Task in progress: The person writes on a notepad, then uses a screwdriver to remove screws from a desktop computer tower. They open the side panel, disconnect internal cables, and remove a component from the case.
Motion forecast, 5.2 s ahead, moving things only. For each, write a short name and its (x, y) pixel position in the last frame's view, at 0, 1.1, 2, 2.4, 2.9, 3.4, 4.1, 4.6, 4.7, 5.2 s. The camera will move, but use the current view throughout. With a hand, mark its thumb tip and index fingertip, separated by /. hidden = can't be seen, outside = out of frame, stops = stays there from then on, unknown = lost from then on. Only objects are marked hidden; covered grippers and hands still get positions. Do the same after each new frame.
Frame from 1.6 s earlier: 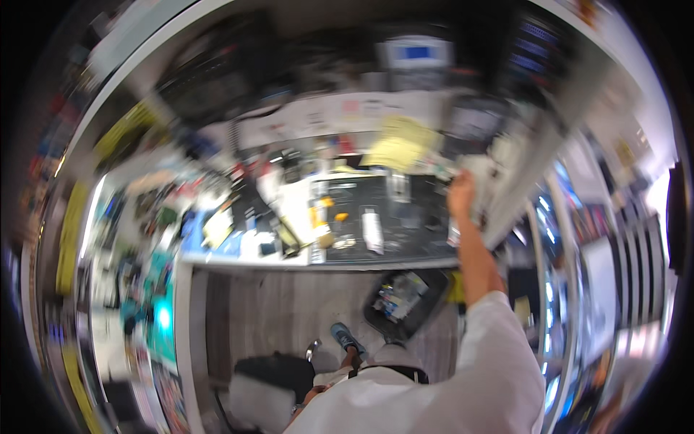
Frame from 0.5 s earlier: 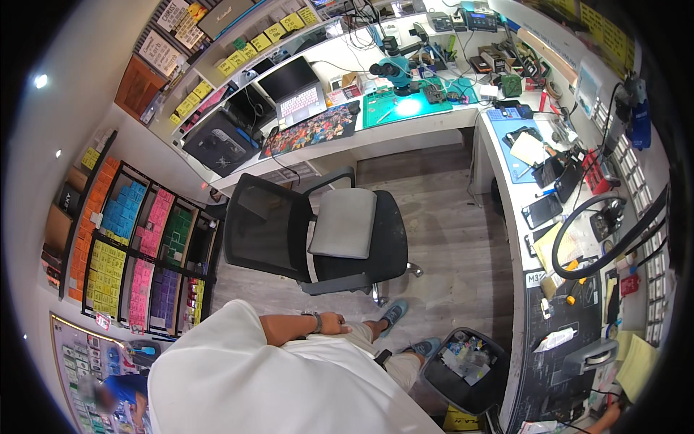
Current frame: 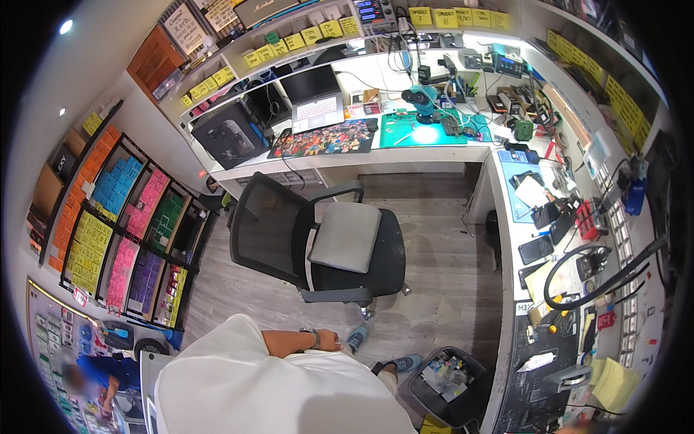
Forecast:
yellow and black screwdriver: hidden (214, 248) (183, 209) (187, 182) (187, 160) (187, 153) stops
left hand: (343, 349)/(335, 341) (209, 303)/(217, 305) (183, 211)/(187, 211) (186, 183)/(187, 183) (186, 162)/(186, 160) (187, 156)/(187, 152) (186, 154)/(186, 150) (186, 150)/(188, 152) (187, 150)/(189, 153) (188, 153)/(190, 158)
right hand: (581, 431)/(580, 432) (214, 252)/(216, 248) (194, 202)/(193, 201) (210, 159)/(210, 158) (199, 130)/(200, 127) stops

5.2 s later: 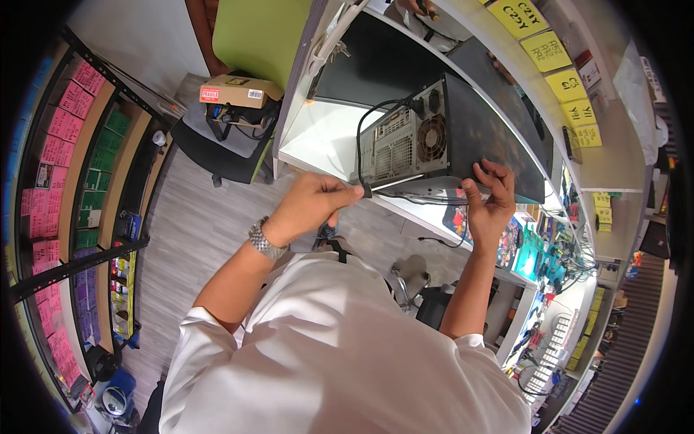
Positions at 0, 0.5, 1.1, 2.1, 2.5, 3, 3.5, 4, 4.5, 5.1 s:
yellow and black screwdriver: (363, 191) (349, 187) (354, 188) (357, 178) (357, 167) (357, 168) (354, 174) (362, 231) (396, 298) (397, 423)
left hand: (359, 193)/(348, 206) (352, 195)/(342, 183) (357, 199)/(350, 182) (359, 187)/(347, 175) (355, 184)/(340, 164) (353, 182)/(349, 163) (356, 164)/(343, 174) (356, 218)/(338, 234) (391, 294)/(396, 281) (418, 411)/(394, 408)
right hand: (459, 179)/(473, 167) (458, 180)/(471, 168) (458, 180)/(471, 168) (454, 178)/(468, 173) (454, 178)/(468, 173) (456, 178)/(470, 173) (457, 178)/(472, 168) (391, 238)/(390, 231) (421, 329)/(417, 327) (397, 430)/(401, 427)

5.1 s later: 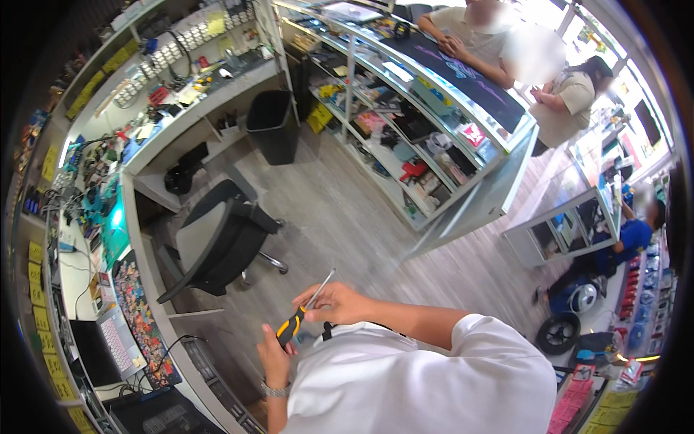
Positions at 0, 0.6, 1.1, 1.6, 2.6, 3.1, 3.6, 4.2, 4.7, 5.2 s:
yellow and black screwdriver: (299, 316) (361, 193) (291, 123) (254, 88) (224, 68) (242, 77) (241, 71) stops
black mesh office chair with grey cushion: (219, 241) (217, 232) (206, 237) (201, 231) (201, 242) (211, 258) (213, 257) (212, 249) (204, 240) (205, 242)
left hand: (261, 325)/(288, 350) (243, 192)/(229, 192) (230, 176)/(228, 177) (221, 172)/(218, 177) (219, 170)/(223, 177) (237, 190)/(239, 198) (238, 180)/(241, 187) (236, 173)/(241, 180) (224, 172)/(226, 175) (223, 176)/(231, 184)
right hand: (305, 314)/(299, 306) (361, 193)/(357, 196) (298, 121)/(294, 129) (256, 89)/(256, 99) (226, 67)/(229, 77) (245, 79)/(248, 84) (245, 76)/(246, 70) (248, 75)/(249, 70) (247, 76)/(248, 71) (247, 87)/(248, 85)

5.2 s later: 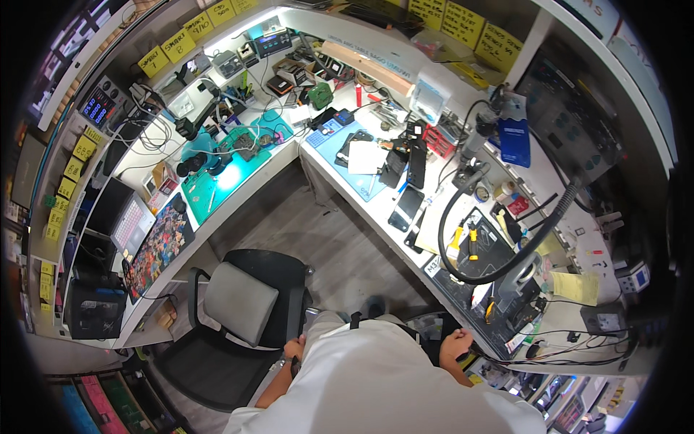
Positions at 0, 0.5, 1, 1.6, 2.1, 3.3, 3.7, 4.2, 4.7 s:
small silver precision screwdriver: hidden hidden hidden hidden (382, 99) outside outside outside (136, 418)
left hand: (306, 336)/(301, 343) (302, 339)/(298, 340) (301, 335)/(301, 340) (320, 326)/(325, 334) (332, 337)/(336, 343) outside outside outside (135, 421)/(133, 418)
right hand: (456, 330)/(461, 330) (375, 229)/(382, 229) (380, 124)/(383, 122) (378, 116)/(384, 118) (381, 104)/(386, 101) outside outside outside (137, 416)/(137, 415)

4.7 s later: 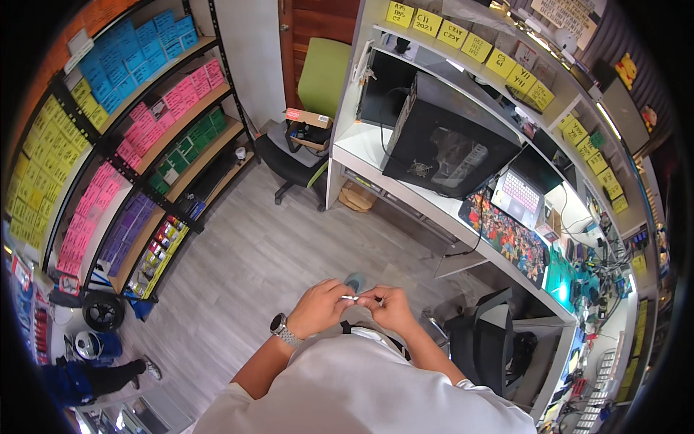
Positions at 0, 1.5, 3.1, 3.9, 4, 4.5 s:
small silver precision screwdriver: (352, 297) (391, 110) (393, 110) (392, 109) (396, 111) (397, 111)
left hand: (349, 302)/(351, 295) (389, 111)/(390, 109) (391, 111)/(390, 108) (393, 108)/(387, 110) stops
right hand: (361, 300)/(360, 298) (438, 120)/(447, 109) stops

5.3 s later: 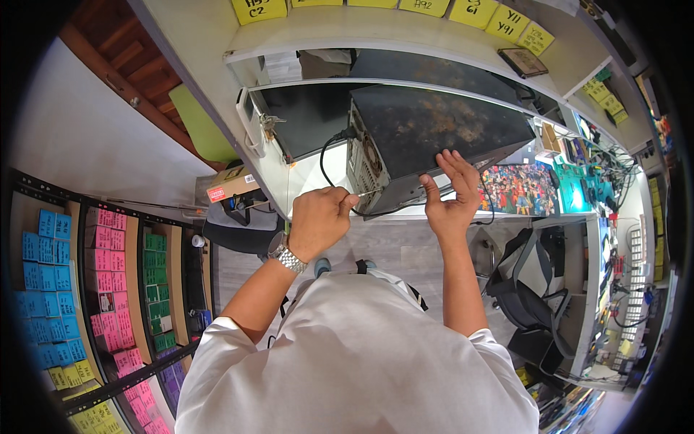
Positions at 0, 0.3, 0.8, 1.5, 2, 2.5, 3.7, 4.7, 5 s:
small silver precision screwdriver: (362, 195) (363, 194) (361, 195) (355, 197) hidden hidden (344, 219) (366, 228) (374, 215)
left hand: (356, 198)/(344, 206) (358, 196)/(342, 205) (357, 189)/(346, 207) (364, 193)/(354, 200) (381, 195)/(375, 191) (343, 74)/(332, 74) (344, 226)/(346, 223) (369, 235)/(367, 224) (395, 209)/(374, 187)

